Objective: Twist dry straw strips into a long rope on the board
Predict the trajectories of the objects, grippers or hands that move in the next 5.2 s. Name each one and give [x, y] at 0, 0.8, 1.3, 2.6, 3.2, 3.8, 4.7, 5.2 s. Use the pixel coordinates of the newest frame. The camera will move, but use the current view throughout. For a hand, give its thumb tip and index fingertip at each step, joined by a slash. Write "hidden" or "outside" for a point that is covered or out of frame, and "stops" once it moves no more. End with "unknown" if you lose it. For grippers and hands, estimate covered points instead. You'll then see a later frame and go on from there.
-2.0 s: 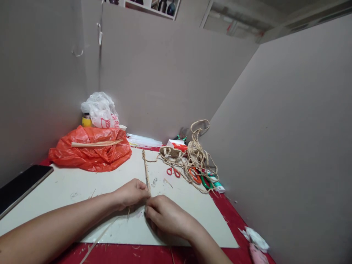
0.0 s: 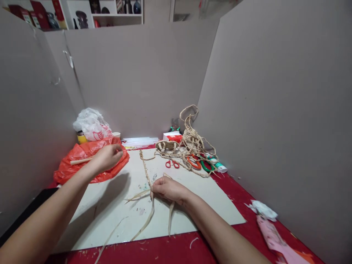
braided straw rope: [150, 183] [148, 178] [148, 177] [145, 166] [145, 166] [145, 160] [145, 167] [146, 169]
wide dry straw strip: [85, 160] [109, 148] [99, 155] [147, 185] [148, 187] [146, 186] [96, 147] [96, 147]
thin dry straw strip: hidden hidden hidden hidden hidden hidden [151, 179] [130, 162]
left hand: [124, 154]/[122, 157] [108, 148]/[105, 149] [100, 152]/[95, 154] [149, 185]/[145, 179] [150, 185]/[146, 179] [148, 167]/[141, 162] [141, 195]/[153, 189] [130, 150]/[133, 153]
right hand: [153, 190]/[152, 197] [152, 190]/[152, 198] [151, 190]/[151, 198] [149, 184]/[158, 191] [150, 184]/[157, 190] [152, 188]/[152, 190] [148, 182]/[156, 187] [148, 181]/[149, 188]

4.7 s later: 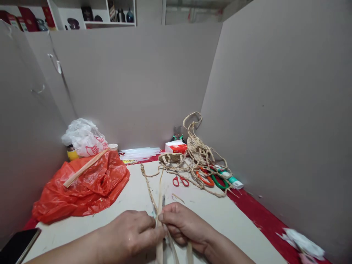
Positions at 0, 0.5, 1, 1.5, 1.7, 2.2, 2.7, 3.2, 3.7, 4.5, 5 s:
braided straw rope: [151, 194] [153, 197] [153, 199] [150, 198] [149, 197] [149, 196] [151, 198] [151, 199] [150, 200] [152, 202] [151, 209]
thin dry straw strip: [160, 213] [134, 199] [144, 225] [137, 238] [139, 229] [123, 255] [127, 263] [126, 258] [126, 256] outside outside
left hand: [150, 239]/[165, 228] [134, 179]/[137, 182] [149, 214]/[145, 226] [151, 218]/[147, 225] [149, 222]/[145, 228] [159, 221]/[157, 220] [156, 217]/[153, 229] [158, 216]/[151, 228] [160, 219]/[153, 228] [155, 215]/[154, 231] [148, 230]/[152, 240]
right hand: [158, 218]/[168, 224] [158, 216]/[159, 226] [157, 217]/[157, 227] [156, 213]/[155, 228] [155, 215]/[153, 229] [154, 220]/[156, 233] [154, 226]/[159, 238] [158, 225]/[164, 238] [158, 225]/[167, 238] [154, 224]/[161, 236] [152, 228]/[158, 241]

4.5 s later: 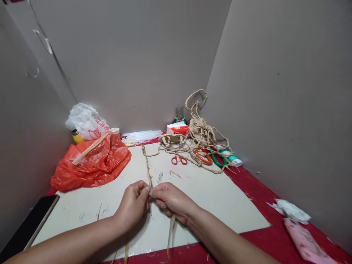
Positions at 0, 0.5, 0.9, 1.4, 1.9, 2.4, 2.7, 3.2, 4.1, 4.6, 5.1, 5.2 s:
braided straw rope: [149, 176] [148, 181] [148, 182] [146, 185] [147, 187] [147, 187] [146, 189] [146, 186] stops
thin dry straw strip: [127, 246] outside [122, 259] [128, 256] outside outside [157, 239] [168, 236] [171, 235] hidden hidden hidden
left hand: [151, 186]/[150, 198] [145, 197]/[148, 204] [150, 198]/[151, 203] [144, 196]/[144, 202] [145, 203]/[151, 209] [150, 211]/[153, 205] [140, 199]/[145, 193] [148, 198]/[151, 207] [150, 198]/[149, 207] [147, 201]/[145, 207] [148, 203]/[144, 210] [149, 204]/[146, 210]
right hand: [150, 193]/[156, 201] [148, 195]/[152, 204] [151, 196]/[150, 203] [149, 200]/[147, 209] [147, 202]/[154, 209] [145, 205]/[155, 212] [147, 203]/[148, 207] [150, 203]/[154, 210] [149, 204]/[157, 206] [154, 200]/[161, 207] [152, 215]/[153, 227] [152, 215]/[154, 229]

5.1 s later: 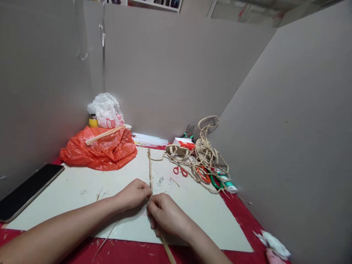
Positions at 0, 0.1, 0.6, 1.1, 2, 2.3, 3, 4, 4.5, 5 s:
left hand: [150, 195]/[146, 200] [151, 196]/[147, 200] [158, 190]/[151, 198] [156, 192]/[151, 198] [156, 185]/[151, 194] [155, 187]/[150, 191] [154, 187]/[153, 193] [154, 184]/[151, 190] [156, 188]/[154, 193] [157, 189]/[154, 190]
right hand: [150, 207]/[148, 218] [150, 207]/[150, 220] [153, 184]/[153, 195] [154, 188]/[156, 200] [157, 194]/[168, 201] [165, 185]/[171, 194] [154, 186]/[156, 189] [158, 185]/[156, 183] [151, 192]/[154, 204] [147, 205]/[151, 218]

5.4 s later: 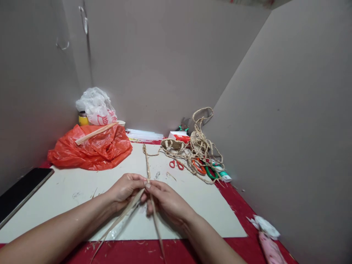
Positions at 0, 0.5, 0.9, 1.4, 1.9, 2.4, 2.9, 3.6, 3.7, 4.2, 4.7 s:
left hand: [152, 185]/[151, 187] [152, 188]/[151, 191] [147, 189]/[147, 197] [151, 216]/[148, 221] [150, 189]/[150, 195] [151, 190]/[148, 196] [150, 190]/[147, 197] [154, 186]/[147, 193] [154, 187]/[149, 196] [146, 191]/[145, 199] [153, 239]/[145, 244]
right hand: [147, 182]/[144, 188] [147, 184]/[149, 198] [151, 190]/[152, 200] [147, 188]/[146, 196] [148, 186]/[151, 194] [151, 192]/[152, 202] [149, 198]/[149, 207] [150, 181]/[152, 195] [146, 184]/[152, 200] [145, 186]/[153, 201] [145, 192]/[145, 198]

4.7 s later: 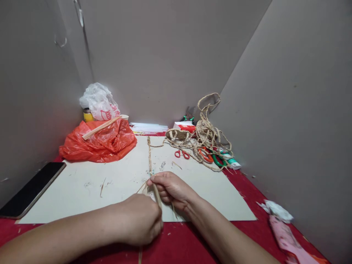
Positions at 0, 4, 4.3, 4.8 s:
wide dry straw strip: [102, 127] [153, 208] [158, 223] [156, 216]
left hand: [159, 220]/[151, 224] [156, 181]/[152, 186] [155, 181]/[151, 183] [152, 181]/[151, 182]
right hand: [150, 179]/[150, 184] [151, 180]/[148, 170] [155, 197]/[153, 195] [156, 195]/[155, 192]

